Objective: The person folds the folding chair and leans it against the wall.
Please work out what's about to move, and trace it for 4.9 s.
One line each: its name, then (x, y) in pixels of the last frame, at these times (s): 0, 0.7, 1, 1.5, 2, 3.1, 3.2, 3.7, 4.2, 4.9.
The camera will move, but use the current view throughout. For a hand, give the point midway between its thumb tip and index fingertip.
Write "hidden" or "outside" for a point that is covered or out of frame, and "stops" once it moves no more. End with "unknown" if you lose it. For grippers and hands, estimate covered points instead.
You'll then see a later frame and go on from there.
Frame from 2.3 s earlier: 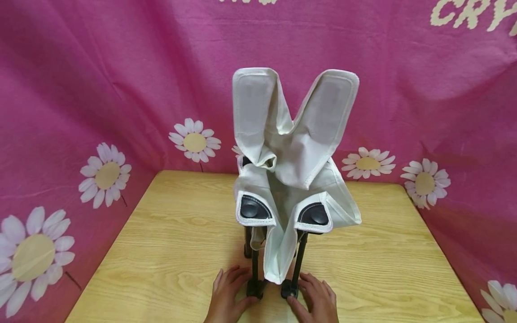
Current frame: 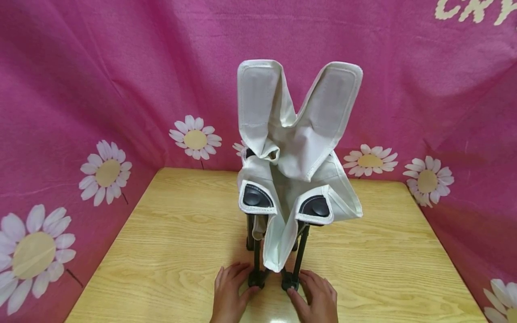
white folding chair with black legs: (288, 171) (289, 169) (288, 169) (288, 164) (288, 164) (288, 162) (288, 161) (288, 158) stops
left hand: (260, 273) (260, 269) (260, 269) (260, 265) (260, 264) (261, 263) (261, 261) (261, 257) (261, 256) (262, 252)
right hand: (294, 276) (294, 272) (294, 272) (294, 267) (294, 268) (294, 265) (295, 263) (294, 260) stops

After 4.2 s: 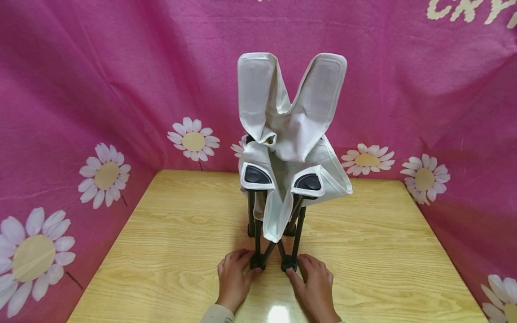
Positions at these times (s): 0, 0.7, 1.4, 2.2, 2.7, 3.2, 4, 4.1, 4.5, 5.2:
white folding chair with black legs: (285, 158) (284, 155) (284, 151) (284, 150) (283, 146) (283, 143) (282, 141) (282, 141) (282, 139) (282, 136)
left hand: (261, 256) (261, 252) (262, 246) (262, 246) (262, 241) (262, 237) (263, 231) (263, 229) (264, 225) (263, 220)
right hand: (293, 259) (293, 255) (293, 250) (293, 249) (292, 244) (292, 240) (292, 233) (292, 232) (292, 228) (292, 223)

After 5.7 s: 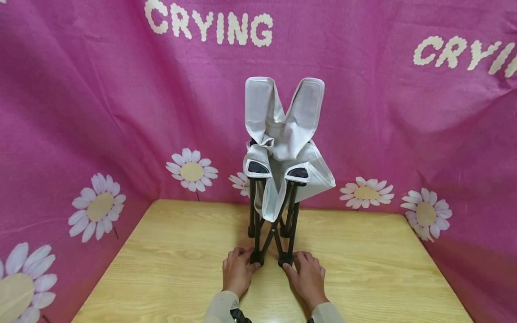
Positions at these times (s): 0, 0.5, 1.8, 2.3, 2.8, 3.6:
white folding chair with black legs: (279, 165) (279, 163) (282, 157) stops
left hand: (260, 251) (260, 248) (262, 239) (263, 235) stops
right hand: (290, 255) (290, 251) (290, 242) (290, 238) stops

